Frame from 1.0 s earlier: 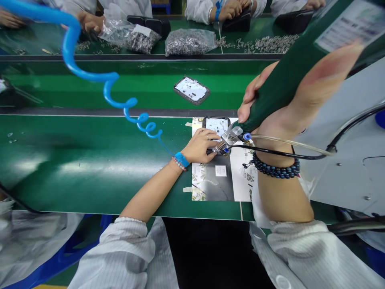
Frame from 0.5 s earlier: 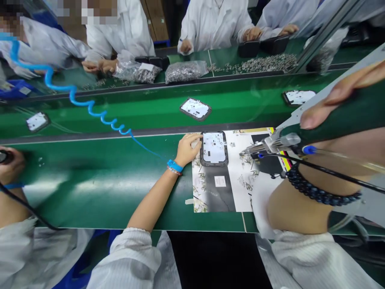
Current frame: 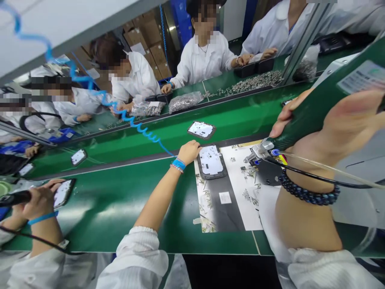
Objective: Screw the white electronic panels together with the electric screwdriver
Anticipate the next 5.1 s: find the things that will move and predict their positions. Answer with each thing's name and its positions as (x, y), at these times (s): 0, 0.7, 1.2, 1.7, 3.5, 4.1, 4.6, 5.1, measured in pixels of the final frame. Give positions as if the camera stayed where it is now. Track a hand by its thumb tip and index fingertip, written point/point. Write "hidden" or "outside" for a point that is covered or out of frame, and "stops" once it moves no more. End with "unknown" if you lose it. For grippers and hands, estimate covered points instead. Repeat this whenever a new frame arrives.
green electric screwdriver: (322, 108) (348, 88) hidden hidden (254, 127) (212, 138) (223, 134) (234, 130)
white panel with black frame: (211, 161) (181, 131) (192, 134) stops
white panel with black frame: (202, 130) (202, 130) (212, 128) (215, 170) (226, 185) (227, 186) (224, 184) (222, 181)
left hand: (201, 148)/(198, 148) (175, 141)/(175, 141) (200, 124)/(196, 127) (202, 154)/(201, 155) (218, 177)/(218, 163) (219, 177)/(216, 169) (214, 173)/(215, 163) (218, 179)/(219, 163)
right hand: (374, 76)/(303, 113) outside/(302, 116) unknown

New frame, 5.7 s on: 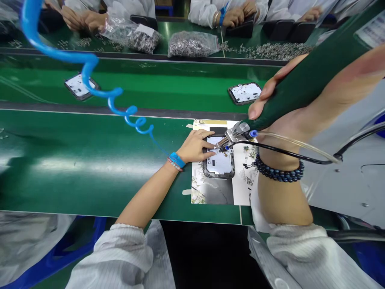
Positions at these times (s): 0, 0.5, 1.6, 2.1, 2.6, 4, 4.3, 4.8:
green electric screwdriver: (313, 76) (309, 80) (300, 83) (324, 80) (347, 78) (336, 76) (325, 74) (323, 65)
white panel with black frame: (219, 157) (219, 156) (219, 157) (218, 155) (216, 152) (215, 146) stops
left hand: (215, 155)/(213, 150) (216, 154)/(215, 150) (216, 155)/(216, 148) (214, 152)/(218, 139) (210, 149)/(216, 145) (208, 143)/(211, 135) stops

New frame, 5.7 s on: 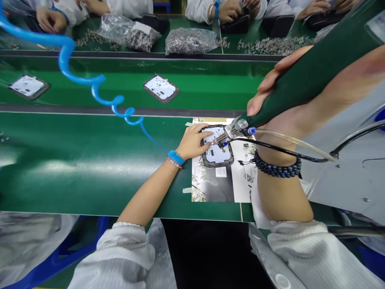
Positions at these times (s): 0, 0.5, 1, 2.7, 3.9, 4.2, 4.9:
green electric screwdriver: (310, 74) (319, 72) (326, 69) (329, 76) hidden hidden (306, 81)
white panel with black frame: (217, 146) (218, 143) (215, 140) (216, 140) (213, 139) stops

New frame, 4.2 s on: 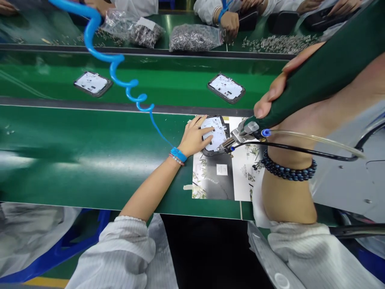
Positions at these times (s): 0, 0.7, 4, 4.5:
white panel with black frame: (215, 136) (214, 136) (269, 46) (269, 46)
white panel with black frame: (93, 83) (93, 83) (167, 75) (259, 162)
left hand: (211, 137)/(213, 130) (211, 137)/(214, 130) (139, 76)/(144, 84) (204, 131)/(204, 130)

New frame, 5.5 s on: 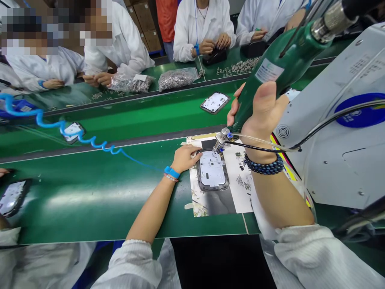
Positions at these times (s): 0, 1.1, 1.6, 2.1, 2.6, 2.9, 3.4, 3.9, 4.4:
green electric screwdriver: (274, 72) (258, 104) (240, 101) (242, 97) (265, 100) (251, 93) (248, 90) (276, 82) (256, 87)
white panel with black frame: (212, 169) (220, 171) (221, 171) (221, 171) (215, 159) stops
left hand: (200, 154)/(201, 150) (213, 170)/(208, 152) (214, 171)/(209, 152) (212, 169)/(208, 151) (206, 157)/(203, 143) stops

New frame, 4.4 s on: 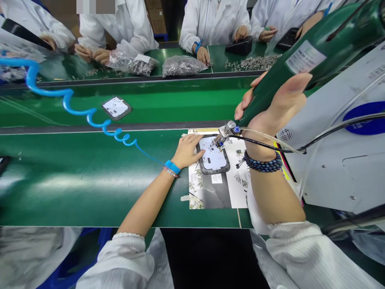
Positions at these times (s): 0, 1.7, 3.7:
green electric screwdriver: (289, 72) (318, 85) (276, 86)

